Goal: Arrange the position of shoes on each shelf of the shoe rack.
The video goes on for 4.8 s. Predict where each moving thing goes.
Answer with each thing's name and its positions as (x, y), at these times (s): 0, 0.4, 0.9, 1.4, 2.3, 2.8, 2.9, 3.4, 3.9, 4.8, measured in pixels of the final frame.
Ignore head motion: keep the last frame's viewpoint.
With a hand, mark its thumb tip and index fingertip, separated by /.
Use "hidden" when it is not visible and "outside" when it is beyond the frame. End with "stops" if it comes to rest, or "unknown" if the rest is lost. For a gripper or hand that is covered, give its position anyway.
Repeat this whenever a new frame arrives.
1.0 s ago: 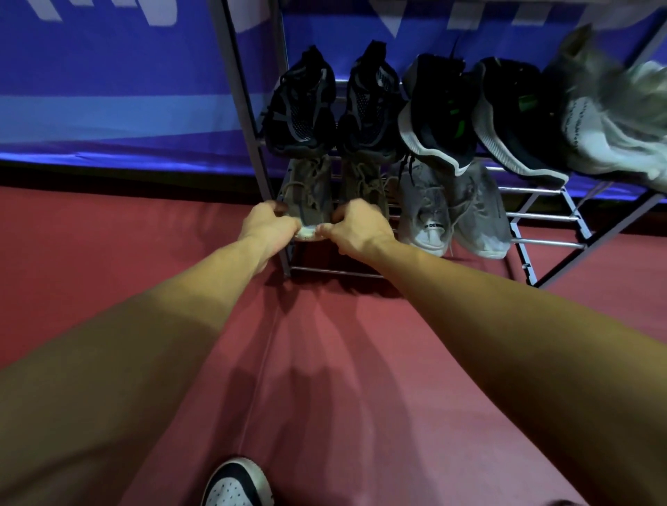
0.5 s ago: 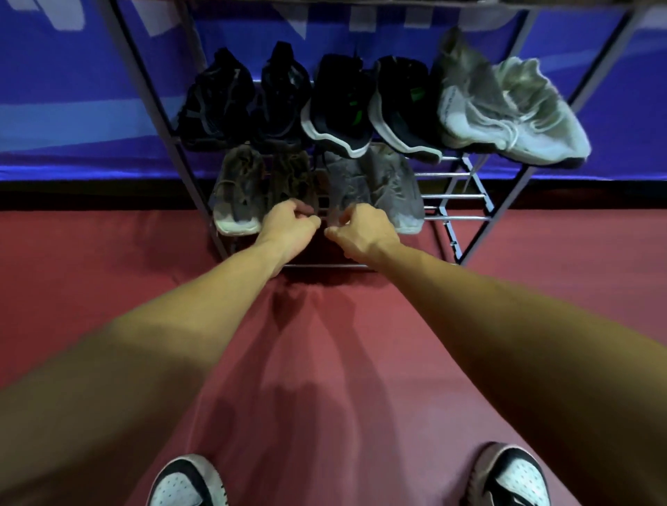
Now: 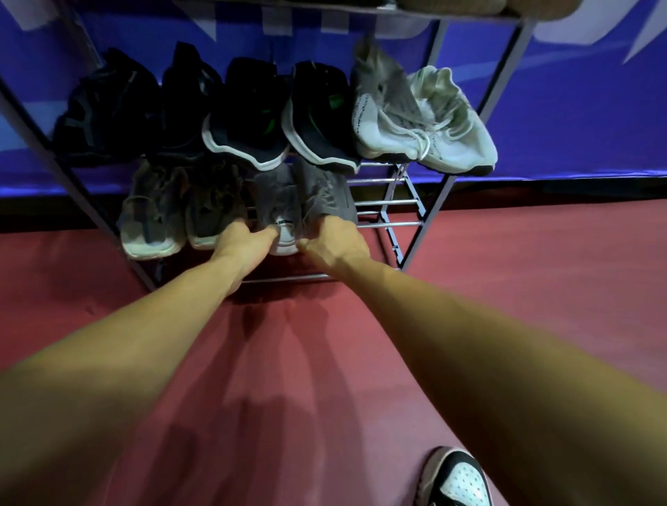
grey sneaker with white sole: (276, 207) (277, 203) (261, 199) (277, 204) (267, 201) (279, 209) (283, 208) (281, 215) (274, 207) (274, 205)
left hand: (275, 224)/(262, 232) (279, 228)/(261, 232) (240, 229)/(247, 224) (221, 188)/(237, 196) (260, 189)/(257, 194) (266, 193)/(254, 187) (274, 197)/(270, 197) (273, 220)/(269, 211) (272, 230)/(267, 230) (277, 224)/(255, 219)
right hand: (298, 237)/(314, 235) (296, 238)/(307, 241) (262, 229)/(269, 229) (310, 199)/(312, 208) (339, 211)/(346, 214) (321, 228)/(317, 231) (315, 239)/(311, 242) (306, 255)/(308, 256) (303, 245)/(301, 229) (283, 233)/(296, 235)

